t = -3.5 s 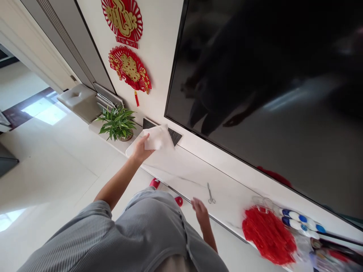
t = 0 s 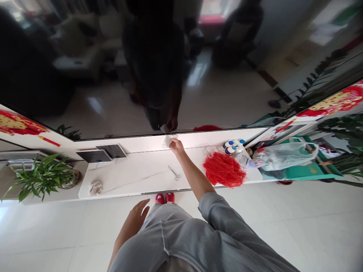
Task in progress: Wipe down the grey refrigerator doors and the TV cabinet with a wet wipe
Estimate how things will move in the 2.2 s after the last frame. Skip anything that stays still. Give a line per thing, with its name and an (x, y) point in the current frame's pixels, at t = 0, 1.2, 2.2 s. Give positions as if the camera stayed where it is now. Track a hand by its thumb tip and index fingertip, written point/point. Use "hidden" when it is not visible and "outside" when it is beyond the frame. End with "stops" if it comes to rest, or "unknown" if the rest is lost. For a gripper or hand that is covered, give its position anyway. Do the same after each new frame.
white wet wipe: (168, 141) (199, 139) (217, 138)
left hand: (147, 207)/(149, 200) (181, 199)/(181, 194) (187, 199)/(182, 194)
right hand: (171, 138)/(172, 134) (204, 132)/(201, 132) (223, 132)/(219, 132)

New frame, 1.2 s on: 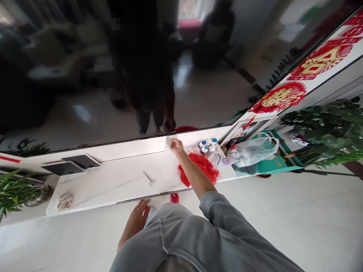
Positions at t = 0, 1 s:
white wet wipe: (169, 142) (186, 140)
right hand: (173, 135)/(170, 135) (191, 134)/(187, 134)

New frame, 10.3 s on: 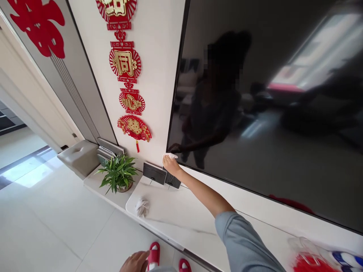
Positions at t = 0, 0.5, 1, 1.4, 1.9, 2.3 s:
white wet wipe: (171, 156) (177, 174) (219, 187) (234, 204) (239, 201) (239, 208)
right hand: (164, 163)/(162, 160) (182, 160)/(176, 165) (240, 176)/(220, 173) (248, 199)/(242, 192) (275, 206)/(268, 192) (258, 193)/(234, 187)

